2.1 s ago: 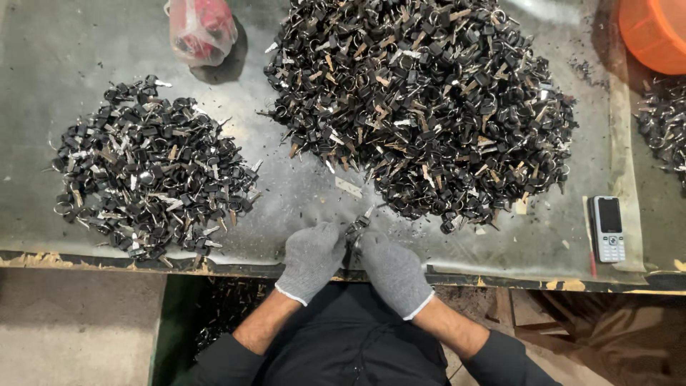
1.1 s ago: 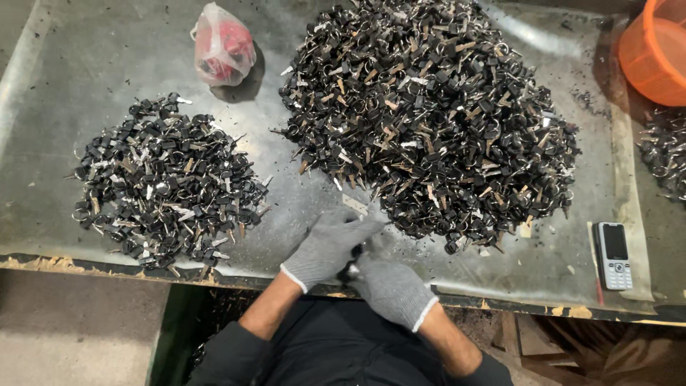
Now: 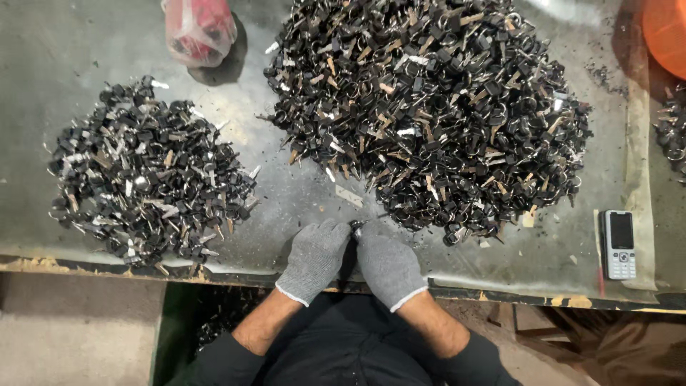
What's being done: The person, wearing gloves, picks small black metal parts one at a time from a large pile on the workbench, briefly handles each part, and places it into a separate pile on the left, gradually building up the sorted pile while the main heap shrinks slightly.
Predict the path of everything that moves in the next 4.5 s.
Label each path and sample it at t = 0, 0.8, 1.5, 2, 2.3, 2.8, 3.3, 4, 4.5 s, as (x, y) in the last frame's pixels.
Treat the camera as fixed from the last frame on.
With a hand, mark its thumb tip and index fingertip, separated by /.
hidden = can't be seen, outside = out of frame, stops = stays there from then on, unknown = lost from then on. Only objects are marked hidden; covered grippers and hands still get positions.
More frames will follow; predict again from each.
black-headed keys on a ring: (355, 226) (354, 222) (351, 220) (351, 218) (352, 223) (352, 227) (301, 212) (217, 188) (217, 188)
left hand: (342, 240)/(344, 233) (342, 237)/(346, 223) (339, 239)/(346, 219) (336, 235)/(346, 215) (336, 242)/(337, 232) (342, 249)/(337, 251) (302, 198)/(294, 187) (344, 232)/(334, 209) (337, 234)/(341, 224)
right hand: (364, 244)/(372, 238) (365, 239)/(369, 205) (358, 242)/(369, 219) (353, 242)/(359, 230) (360, 247)/(373, 230) (355, 249)/(364, 220) (359, 246)/(371, 201) (359, 247)/(369, 227) (360, 236)/(365, 215)

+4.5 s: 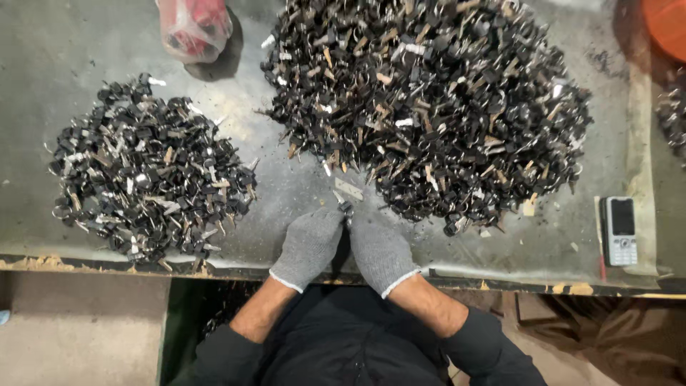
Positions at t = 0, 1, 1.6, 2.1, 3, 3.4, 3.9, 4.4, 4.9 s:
black-headed keys on a ring: (345, 206) (346, 196) (350, 199) (352, 200) (350, 202) (347, 212) (353, 217) (351, 210) (352, 205)
small silver metal tool: hidden hidden hidden (359, 209) (348, 219) (358, 231) (358, 224) (359, 218) (362, 213)
left hand: (338, 228)/(342, 217) (338, 218)/(338, 205) (338, 220)/(344, 207) (339, 221)/(347, 199) (332, 227)/(338, 203) (339, 230)/(335, 225) (341, 232)/(343, 226) (340, 226)/(342, 217) (350, 237)/(340, 233)
right hand: (360, 229)/(365, 208) (358, 223)/(360, 212) (359, 221)/(368, 208) (355, 226)/(366, 212) (346, 226)/(355, 214) (362, 240)/(371, 206) (362, 237)/(376, 193) (360, 230)/(372, 189) (360, 230)/(372, 214)

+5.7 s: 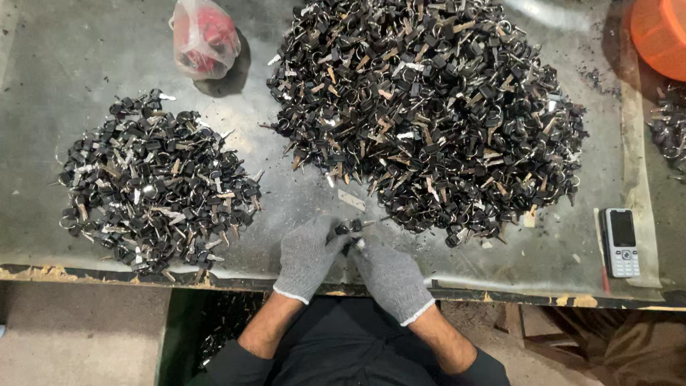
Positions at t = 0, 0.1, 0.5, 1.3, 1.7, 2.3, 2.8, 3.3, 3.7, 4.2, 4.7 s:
black-headed keys on a ring: (352, 226) (352, 226) (350, 230) (347, 223) (344, 222) (353, 221) (352, 220) (355, 236) (349, 234) (309, 220) (266, 205)
left hand: (344, 239)/(336, 225) (340, 240)/(339, 229) (342, 244)/(341, 235) (340, 240)/(340, 231) (337, 239)/(336, 223) (339, 241)/(339, 232) (333, 250)/(345, 229) (342, 250)/(336, 245) (344, 253)/(341, 250) (331, 200)/(326, 192) (336, 194)/(337, 185)
right hand: (361, 256)/(371, 248) (352, 251)/(363, 242) (358, 252)/(369, 223) (358, 245)/(360, 223) (358, 244)/(365, 214) (359, 247)/(367, 228) (358, 251)/(361, 241) (367, 260)/(373, 235) (357, 256)/(364, 239) (361, 250)/(371, 213) (355, 247)/(365, 217)

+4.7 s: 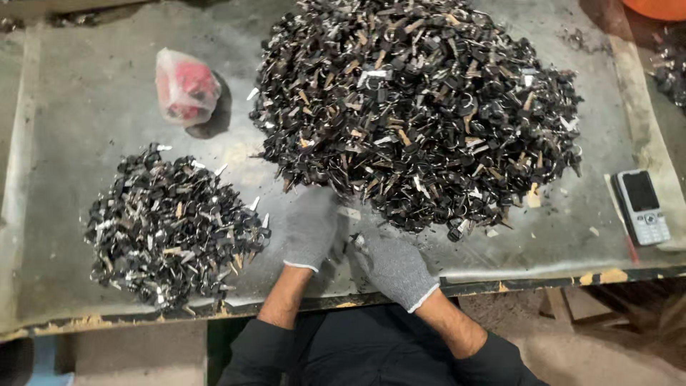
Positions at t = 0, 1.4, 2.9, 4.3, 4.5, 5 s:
black-headed keys on a ring: hidden (361, 234) (355, 229) (347, 242) (349, 238) (353, 228)
small silver metal tool: (359, 241) (369, 252) (365, 251) (373, 255) (356, 270) (364, 243)
left hand: (334, 207)/(334, 198) (349, 259)/(352, 245) (345, 253)/(344, 229) (342, 267)/(337, 273) (342, 241)/(345, 223) (347, 244)/(348, 234)
right hand: (362, 255)/(367, 224) (371, 264)/(379, 250) (367, 258)/(371, 242) (370, 268)/(376, 243) (359, 281)/(364, 250) (363, 257)/(369, 218)

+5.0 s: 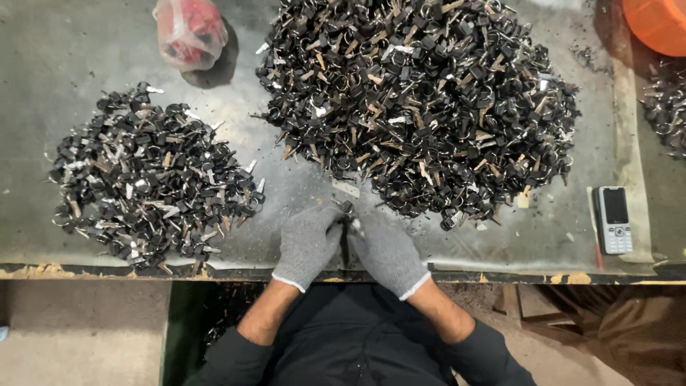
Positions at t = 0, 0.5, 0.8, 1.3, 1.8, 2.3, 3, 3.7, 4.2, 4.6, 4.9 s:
black-headed keys on a ring: (346, 209) (345, 208) (348, 211) (348, 205) (358, 204) (354, 203) (360, 211) (259, 214) stops
black-headed keys on a ring: hidden hidden hidden hidden hidden hidden hidden hidden (345, 181) (358, 218) (355, 208)
small silver metal tool: (356, 225) (355, 231) (358, 226) (363, 218) hidden hidden hidden (354, 222) (355, 232) (375, 224) (359, 229)
left hand: (339, 224)/(341, 214) (339, 231)/(338, 219) (337, 235)/(341, 224) (339, 225)/(342, 210) (344, 225)/(346, 206) (340, 229)/(348, 213) (342, 234)/(339, 229) (341, 178)/(322, 186) (344, 192)/(335, 177) (352, 228)/(356, 214) (343, 230)/(339, 216)
right hand: (354, 238)/(365, 201) (354, 241)/(368, 191) (361, 237)/(371, 199) (360, 230)/(365, 208) (360, 222)/(369, 216) (354, 232)/(361, 213) (359, 237)/(364, 234) (353, 231)/(361, 204) (352, 245)/(362, 216) (370, 241)/(382, 234) (358, 242)/(368, 227)

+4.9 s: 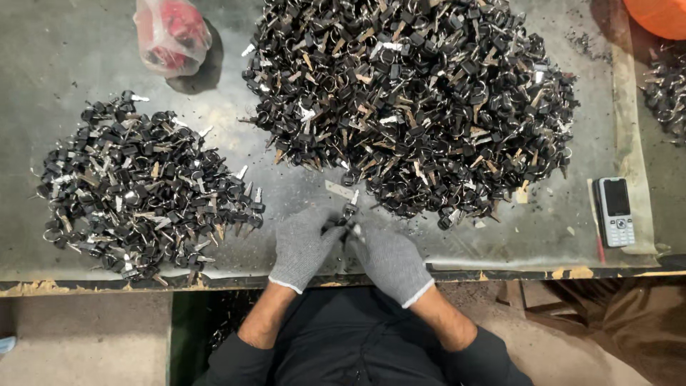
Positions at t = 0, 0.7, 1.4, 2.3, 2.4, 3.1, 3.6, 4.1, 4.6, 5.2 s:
black-headed keys on a ring: (350, 208) (351, 217) (348, 207) (354, 209) (354, 207) (355, 210) (353, 227) (340, 209) (341, 209) (345, 214)
small silver metal tool: (356, 229) (355, 225) (353, 221) (358, 223) (357, 221) (359, 223) (354, 250) (353, 225) stops
left hand: (340, 231)/(335, 217) (340, 236)/(342, 220) (339, 232)/(336, 219) (340, 235)/(336, 236) (341, 234)/(336, 235) (342, 235)/(337, 230) (352, 229)/(360, 203) (340, 229)/(337, 220) (335, 230)/(337, 218) (340, 225)/(338, 213)
right hand: (355, 243)/(365, 227) (361, 235)/(367, 223) (360, 227)/(368, 195) (356, 236)/(366, 223) (357, 232)/(368, 224) (357, 229)/(363, 217) (351, 260)/(361, 233) (352, 238)/(359, 203) (362, 229)/(359, 213) (351, 231)/(354, 200)

